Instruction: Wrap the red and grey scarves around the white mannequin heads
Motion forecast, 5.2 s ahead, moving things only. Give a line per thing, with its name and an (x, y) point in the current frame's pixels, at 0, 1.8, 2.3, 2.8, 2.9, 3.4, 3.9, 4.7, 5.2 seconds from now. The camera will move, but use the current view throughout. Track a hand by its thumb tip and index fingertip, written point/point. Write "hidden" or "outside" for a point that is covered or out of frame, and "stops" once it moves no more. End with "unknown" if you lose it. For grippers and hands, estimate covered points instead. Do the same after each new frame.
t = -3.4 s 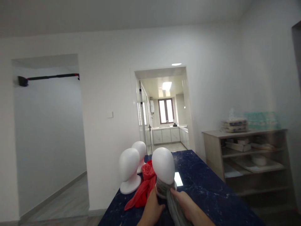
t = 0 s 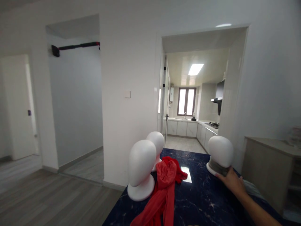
white mannequin head: (142, 166) (144, 176) (143, 167) (200, 184) (211, 191) (237, 206) stops
grey scarf: (220, 168) (243, 182) stops
coral-red scarf: (161, 195) hidden hidden outside outside outside outside outside (236, 218)
left hand: (186, 174)/(188, 176) (168, 149)/(159, 134) (146, 153)/(138, 142) (201, 157)/(184, 142) (215, 167)/(194, 149) (281, 225)/(239, 183) outside outside unknown

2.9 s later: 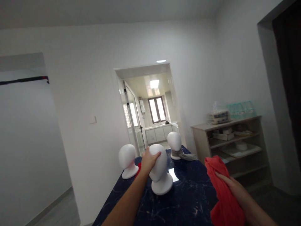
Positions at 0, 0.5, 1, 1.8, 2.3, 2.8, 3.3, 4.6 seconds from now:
coral-red scarf: (224, 193) (206, 186) (175, 192) (172, 181) (168, 172) (164, 179) (168, 174) (163, 194)
left hand: (160, 152)/(150, 147) (171, 162)/(165, 154) (175, 179)/(175, 178) (162, 172)/(164, 178) (168, 183)/(173, 168) (169, 168)/(165, 175) (139, 183)/(142, 174) (156, 193)/(161, 192)
right hand: (214, 172)/(210, 174) (200, 180)/(196, 175) (175, 189)/(174, 187) (180, 199)/(170, 200) (167, 183)/(166, 183) (158, 214)/(151, 197) (192, 185)/(193, 189) (168, 175)/(169, 183)

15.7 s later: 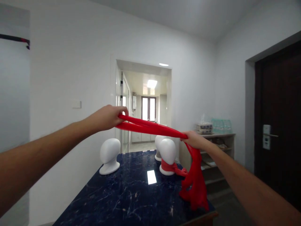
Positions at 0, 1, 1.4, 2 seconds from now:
bright red scarf: (162, 131) (164, 154) (160, 153) (172, 149)
left hand: (122, 122)/(125, 119) (117, 144)/(120, 147) (107, 141)/(109, 143) (117, 153)/(118, 155)
right hand: (183, 140)/(180, 142) (186, 163)/(187, 166) (186, 162)/(186, 165) (209, 147)/(206, 148)

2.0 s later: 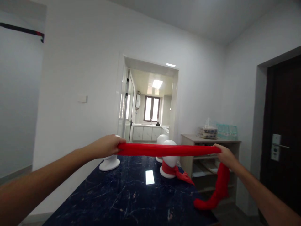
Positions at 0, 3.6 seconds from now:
bright red scarf: (176, 151) (151, 193)
left hand: (119, 150)/(120, 152) (143, 194)/(155, 194)
right hand: (215, 153)/(212, 153) (151, 191)/(147, 197)

